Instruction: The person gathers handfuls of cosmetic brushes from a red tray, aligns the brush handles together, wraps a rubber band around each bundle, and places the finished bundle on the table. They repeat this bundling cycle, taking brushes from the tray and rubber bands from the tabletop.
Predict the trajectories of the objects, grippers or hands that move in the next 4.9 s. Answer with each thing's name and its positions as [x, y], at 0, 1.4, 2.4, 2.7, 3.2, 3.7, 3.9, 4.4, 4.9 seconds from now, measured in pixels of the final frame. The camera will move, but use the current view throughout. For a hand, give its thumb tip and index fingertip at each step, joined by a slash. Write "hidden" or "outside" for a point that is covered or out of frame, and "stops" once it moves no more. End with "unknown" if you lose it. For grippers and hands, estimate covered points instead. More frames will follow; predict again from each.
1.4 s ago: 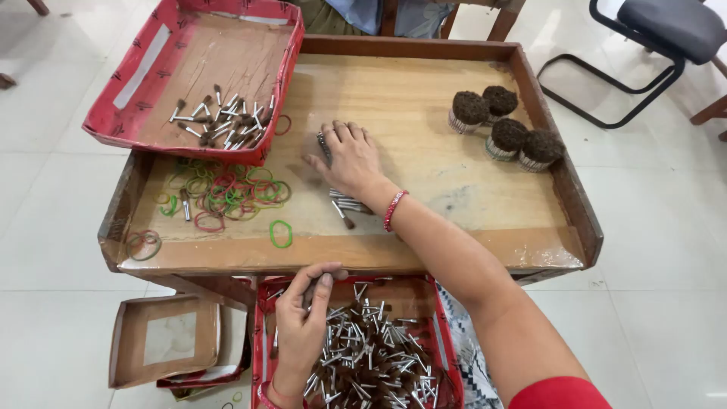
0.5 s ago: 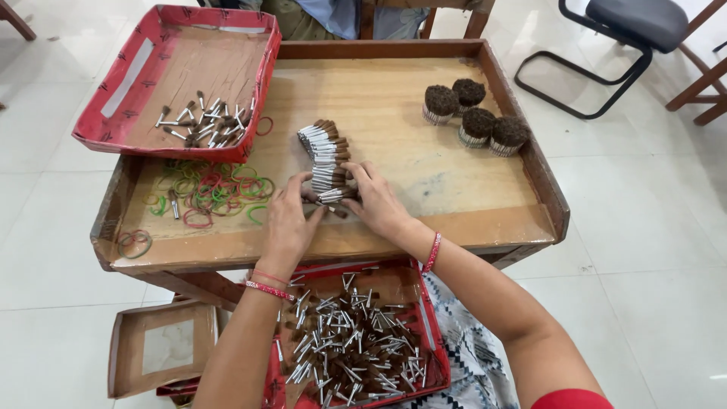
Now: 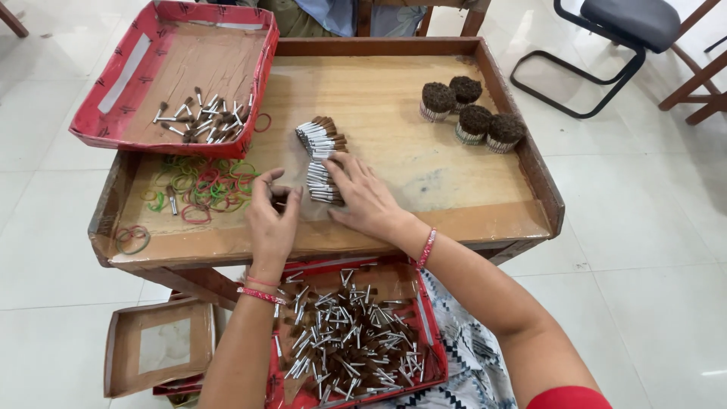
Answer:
handful of silver-handled brown brushes: [325, 184] [351, 204] [352, 299] [351, 299] [359, 292] [352, 301] [358, 304] hidden hidden
left hand: [298, 188]/[281, 173] [364, 234]/[352, 166] [311, 279]/[332, 263] [307, 278]/[328, 263] [366, 311]/[355, 306] [324, 285]/[328, 268] [333, 289]/[336, 274] [369, 293]/[364, 271] [373, 291]/[372, 273]
right hand: [330, 210]/[327, 161] [341, 201]/[335, 194] [371, 277]/[349, 276] [372, 275]/[345, 274] [382, 271]/[353, 273] [364, 279]/[344, 277] [366, 283]/[344, 283] [371, 280]/[345, 270] [373, 285]/[349, 272]

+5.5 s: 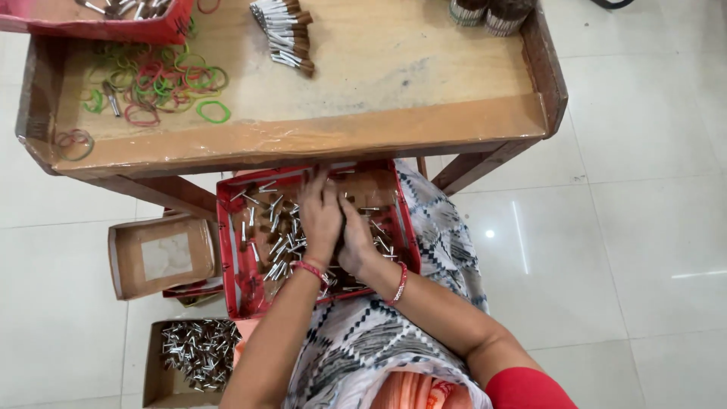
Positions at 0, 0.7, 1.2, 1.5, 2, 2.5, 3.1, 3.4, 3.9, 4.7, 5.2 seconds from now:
handful of silver-handled brown brushes: [340, 227] [342, 219] [344, 214] [345, 210] [346, 212] hidden hidden hidden [353, 210] stops
left hand: [345, 190]/[343, 174] [355, 199]/[353, 178] [347, 189]/[347, 175] [346, 179]/[344, 164] [349, 179]/[348, 164] [354, 188]/[354, 170] [353, 180]/[351, 169] [371, 199]/[365, 175] [335, 191]/[341, 176] [348, 236]/[344, 231] [340, 230]/[334, 227]
right hand: [354, 200]/[332, 200] [356, 195]/[333, 188] [359, 190]/[344, 177] [355, 186]/[330, 186] [355, 186]/[334, 186] [357, 189]/[335, 190] [361, 189]/[336, 190] [367, 190]/[335, 181] [367, 188]/[340, 180] [373, 185]/[350, 183] [378, 183]/[348, 183]

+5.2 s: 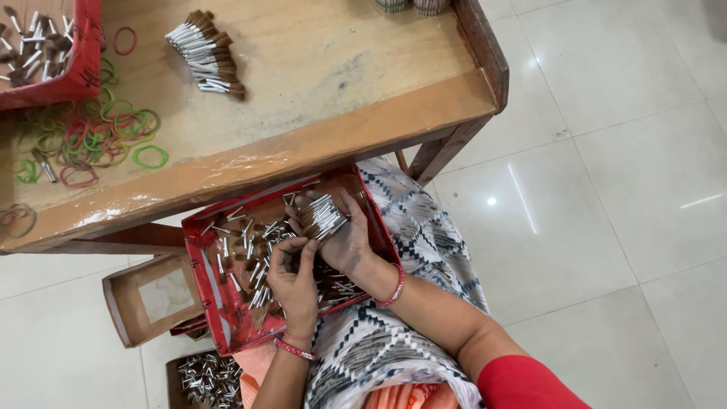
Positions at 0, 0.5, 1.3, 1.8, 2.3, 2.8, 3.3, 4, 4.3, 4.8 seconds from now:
handful of silver-handled brown brushes: [321, 217] [317, 228] [318, 241] [319, 237] [320, 235] [319, 234] [325, 234] hidden hidden hidden
left hand: [311, 244]/[305, 242] [285, 239]/[283, 225] [299, 200]/[295, 185] [301, 193]/[302, 185] [301, 193]/[299, 183] [299, 192]/[298, 184] [308, 188]/[304, 179] [336, 197]/[335, 178] [329, 189]/[326, 175] [327, 194]/[327, 180]
right hand: [342, 189]/[310, 195] [333, 198]/[306, 203] [323, 208]/[301, 209] [321, 203]/[301, 201] [322, 200]/[303, 200] [320, 203]/[302, 204] [333, 196]/[309, 191] [339, 190]/[316, 187] stops

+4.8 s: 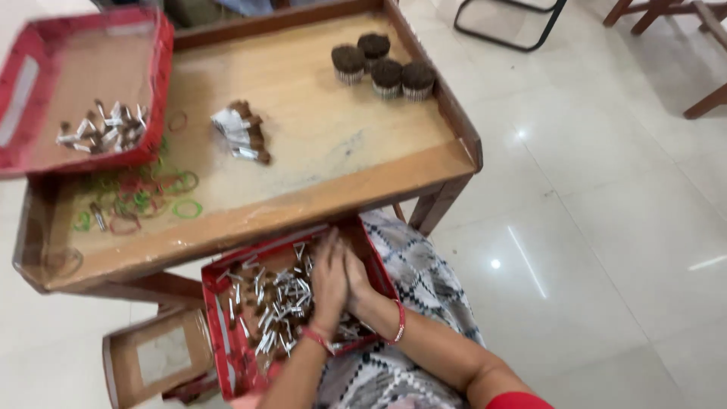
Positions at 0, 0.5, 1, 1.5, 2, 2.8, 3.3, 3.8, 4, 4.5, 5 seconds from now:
left hand: [333, 245]/[332, 232] [337, 250]/[335, 233] [339, 249]/[336, 231] [342, 248]/[342, 232] [345, 247]/[341, 230] [345, 243]/[344, 228] [351, 245]/[347, 228] [325, 243]/[323, 227] [301, 280]/[298, 269] [318, 292]/[315, 288] [319, 289]/[314, 282]

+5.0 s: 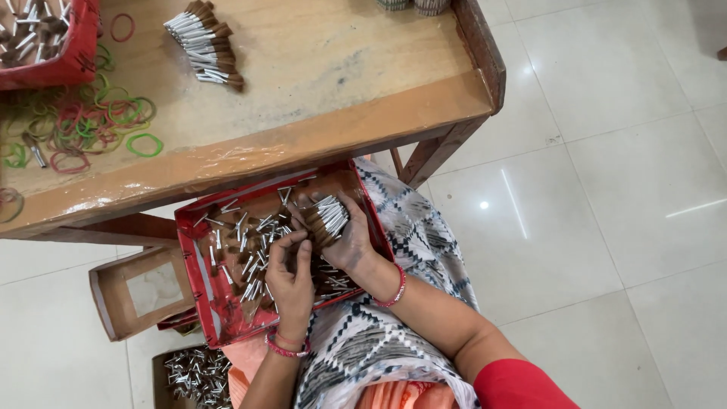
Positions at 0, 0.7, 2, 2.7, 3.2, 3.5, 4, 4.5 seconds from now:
left hand: [308, 245]/[303, 237] [317, 242]/[309, 243] [314, 247]/[300, 239] [318, 246]/[306, 242] [291, 227]/[284, 210] [321, 244]/[312, 239] [327, 238]/[317, 231] [310, 226]/[298, 214]
right hand: [339, 193]/[316, 195] [343, 191]/[313, 199] [347, 187]/[319, 194] [336, 193]/[315, 200] [344, 192]/[320, 200] [352, 182]/[324, 192] [348, 187]/[319, 199] [335, 199]/[314, 201]

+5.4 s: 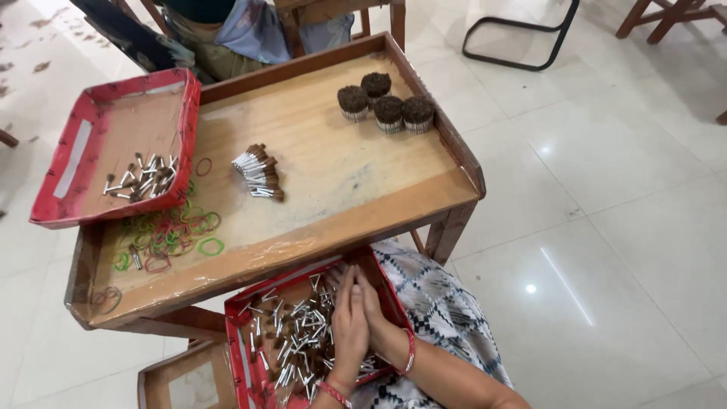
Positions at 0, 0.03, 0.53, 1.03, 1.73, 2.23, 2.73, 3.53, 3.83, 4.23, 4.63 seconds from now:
left hand: [343, 279]/[340, 261] [342, 277]/[339, 259] [349, 270]/[347, 254] [345, 271]/[345, 258] [337, 266]/[333, 254] [352, 267]/[347, 252] [357, 269]/[353, 255] [350, 266]/[347, 253] [371, 276]/[369, 260] [343, 264]/[339, 250] [371, 270]/[364, 253]
right hand: [351, 275]/[330, 273] [351, 276]/[330, 274] [358, 268]/[338, 266] [352, 271]/[333, 269] [371, 271]/[352, 265] [363, 266]/[342, 259] [366, 262]/[347, 260] [369, 269]/[352, 265] [371, 267]/[349, 260] [369, 269]/[356, 269] [379, 269]/[353, 256]

